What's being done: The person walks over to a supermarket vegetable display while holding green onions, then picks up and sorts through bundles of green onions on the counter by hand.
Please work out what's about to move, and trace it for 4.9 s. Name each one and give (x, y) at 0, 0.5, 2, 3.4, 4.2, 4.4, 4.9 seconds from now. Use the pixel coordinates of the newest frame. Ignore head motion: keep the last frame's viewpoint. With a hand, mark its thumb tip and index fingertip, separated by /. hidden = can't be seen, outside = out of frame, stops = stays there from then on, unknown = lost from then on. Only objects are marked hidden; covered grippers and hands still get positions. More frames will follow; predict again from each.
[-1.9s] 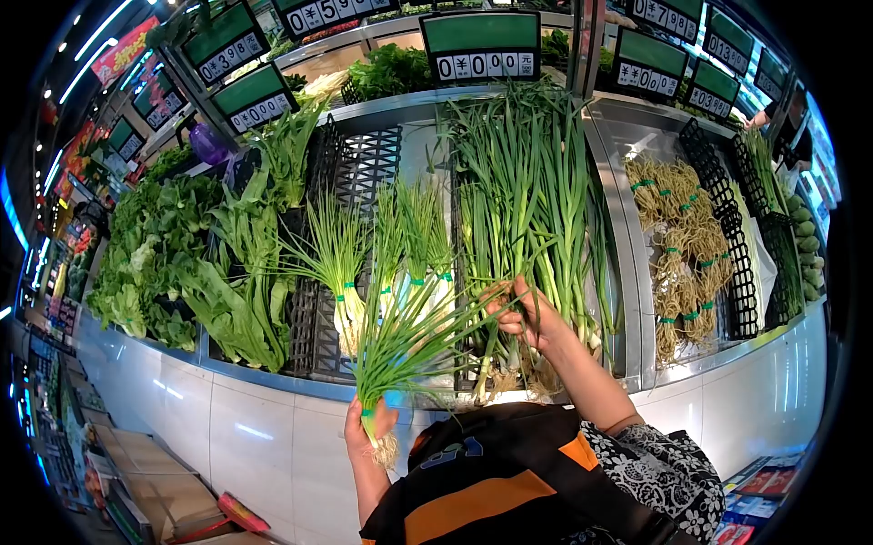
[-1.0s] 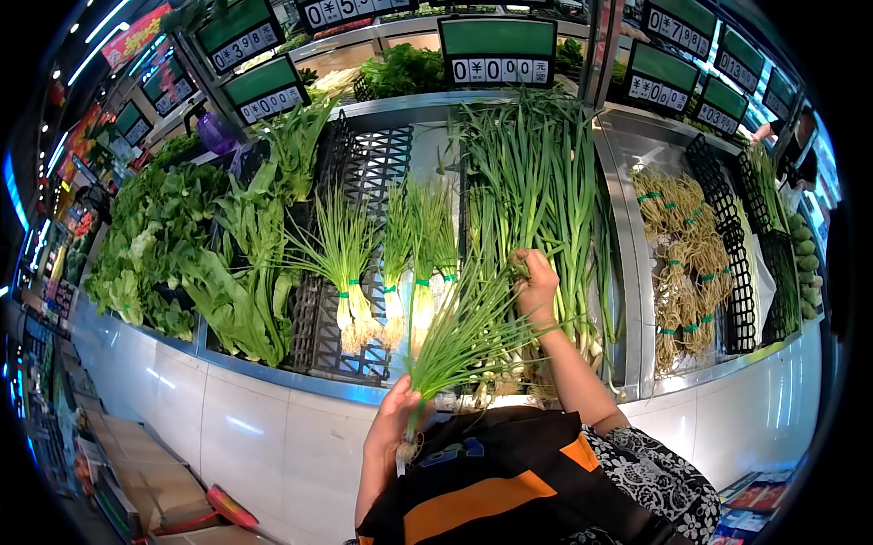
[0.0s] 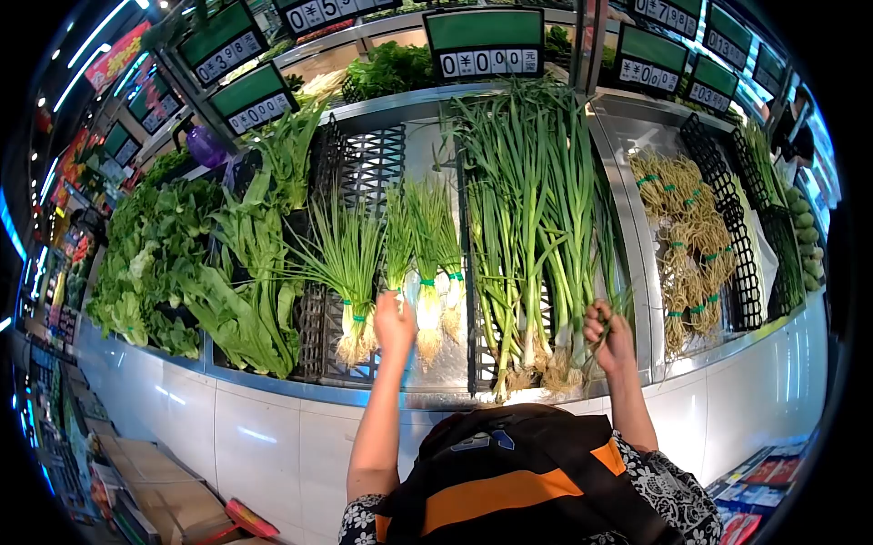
thick banded green onion bundle: (427, 259) (427, 259) (483, 282) (495, 273) (485, 270) (485, 271) (480, 275)
handful of loose green onion leaves: (606, 320) (564, 336) (557, 281) (517, 390) (542, 278) (534, 292) (558, 280)
left hand: (403, 303)/(392, 294) (427, 304)/(432, 299) (486, 348)/(482, 329) (502, 336)/(497, 312) (498, 334)/(493, 313) (495, 333)/(495, 316) (494, 340)/(489, 315)
right hand: (604, 303)/(599, 305) (565, 312)/(569, 322) (556, 257)/(552, 270) (518, 361)/(515, 357) (520, 276)/(522, 271) (515, 299)/(519, 296) (547, 273)/(539, 274)

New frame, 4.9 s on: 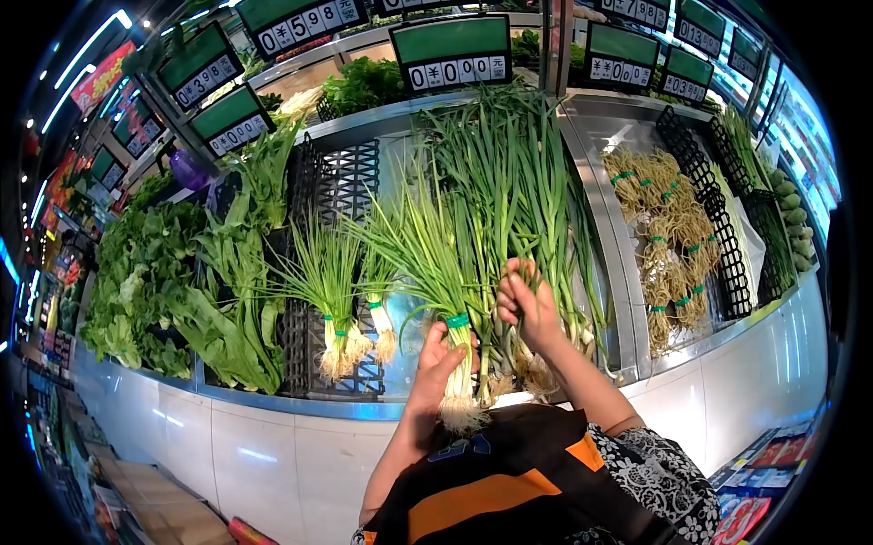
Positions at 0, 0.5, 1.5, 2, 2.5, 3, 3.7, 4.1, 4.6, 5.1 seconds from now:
thick banded green onion bundle: (445, 285) (448, 290) (458, 283) (464, 287) (455, 286) (426, 285) (431, 293) (441, 295) stops
handful of loose green onion leaves: (522, 285) (474, 318) (513, 269) (497, 269) (498, 292) (488, 289) (486, 307) (486, 292) (481, 282) (478, 289)
left hand: (464, 347)/(459, 323) (469, 350)/(457, 325) (471, 353)/(459, 324) (474, 354)/(455, 327) (463, 344)/(458, 323) (428, 331)/(451, 315) (433, 339)/(458, 329) (440, 342)/(465, 325) stops
right hand: (510, 278)/(503, 280) (478, 320)/(472, 304) (500, 264)/(494, 260) (478, 270)/(485, 257) (491, 272)/(485, 277) (484, 287)/(477, 285) (481, 319)/(471, 302) (477, 292)/(475, 294) (468, 280)/(461, 278) (472, 289)/(465, 273)

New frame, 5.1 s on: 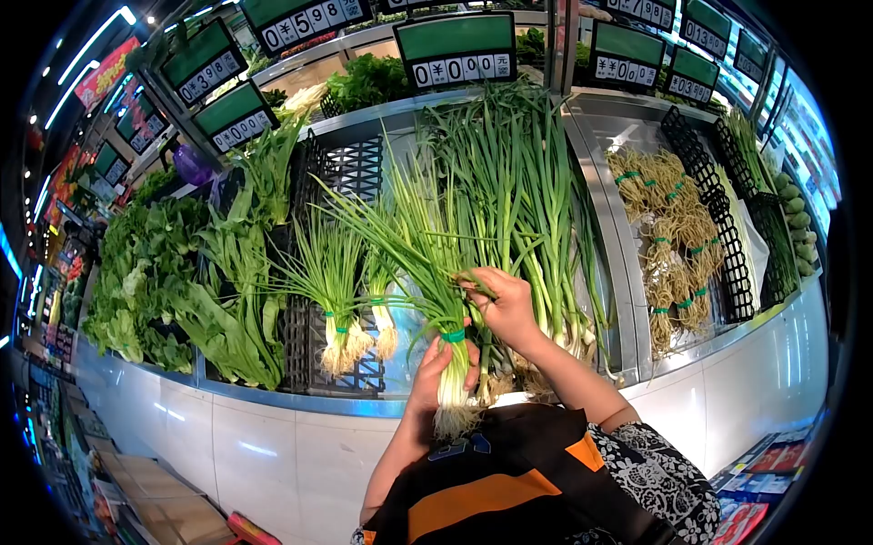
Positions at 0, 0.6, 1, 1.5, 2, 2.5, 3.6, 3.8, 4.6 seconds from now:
thick banded green onion bundle: (438, 296) (437, 299) (422, 295) (389, 299) (444, 313) (379, 304) (326, 303) stops
handful of loose green onion leaves: (479, 287) (475, 279) (474, 291) (461, 308) (497, 236) (522, 261) (437, 287) (444, 289) (467, 295)
left hand: (444, 342)/(464, 320) (444, 347)/(463, 325) (428, 341)/(453, 319) (409, 339)/(431, 340) (443, 360)/(454, 345) (391, 357)/(373, 341) (405, 355)/(413, 345) (393, 353)/(412, 343) (416, 350)/(409, 332)
right hand: (473, 288)/(466, 272) (455, 285)/(456, 281) (455, 293)/(457, 288) (446, 310)/(444, 311) (490, 225)/(487, 230) (534, 240)/(519, 254) (415, 300)/(421, 302) (422, 299)/(428, 300) (448, 289)/(432, 299)

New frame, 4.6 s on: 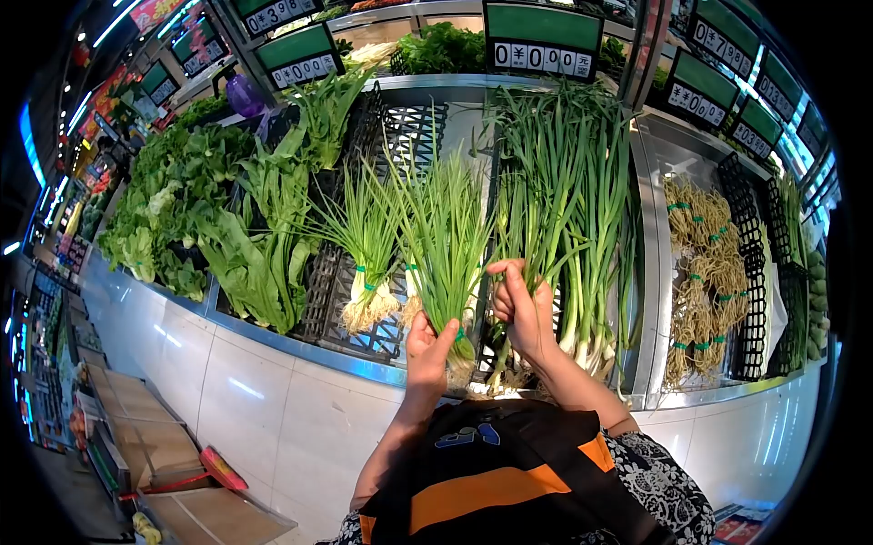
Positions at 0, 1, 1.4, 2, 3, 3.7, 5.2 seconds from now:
banded green onion bundle: (449, 290) (448, 290) (447, 292) (445, 293) (448, 288) (443, 287) (376, 290)
handful of loose green onion leaves: (522, 279) (506, 298) (485, 309) (473, 313) (478, 295) (468, 314) (565, 259)
left hand: (454, 323)/(450, 303) (454, 319)/(454, 302) (448, 318)/(454, 307) (451, 317)/(451, 305) (454, 318)/(454, 306) (448, 316)/(449, 308) (360, 308)/(390, 306)
right hand: (505, 269)/(486, 276) (484, 296)/(472, 295) (474, 313)/(464, 297) (468, 321)/(455, 301) (462, 300)/(466, 289) (463, 319)/(462, 306) (565, 233)/(552, 237)

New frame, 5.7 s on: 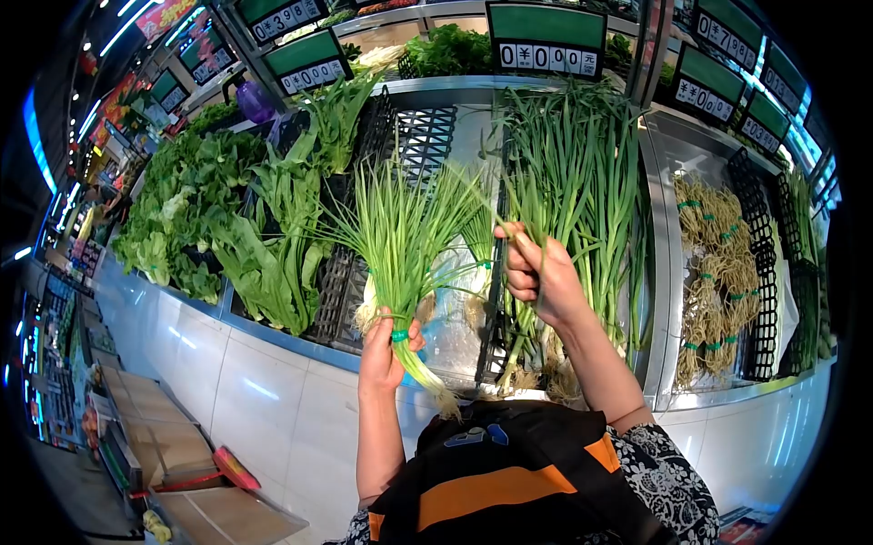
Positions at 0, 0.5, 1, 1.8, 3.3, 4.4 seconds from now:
banded green onion bundle: (401, 293) (409, 299) (402, 291) (401, 284) (440, 288) (436, 310)
handful of loose green onion leaves: (520, 245) (476, 236) (491, 294) (536, 265) (499, 239) (534, 224)
left hand: (381, 310)/(407, 309) (397, 317)/(417, 312) (415, 325)/(421, 306) (419, 318)/(411, 299) (439, 330)/(426, 302) (421, 357)/(411, 320)
right hand: (519, 237)/(501, 234) (452, 254)/(457, 258) (486, 279)/(480, 294) (549, 233)/(538, 245) (485, 238)/(492, 242) (517, 214)/(513, 220)

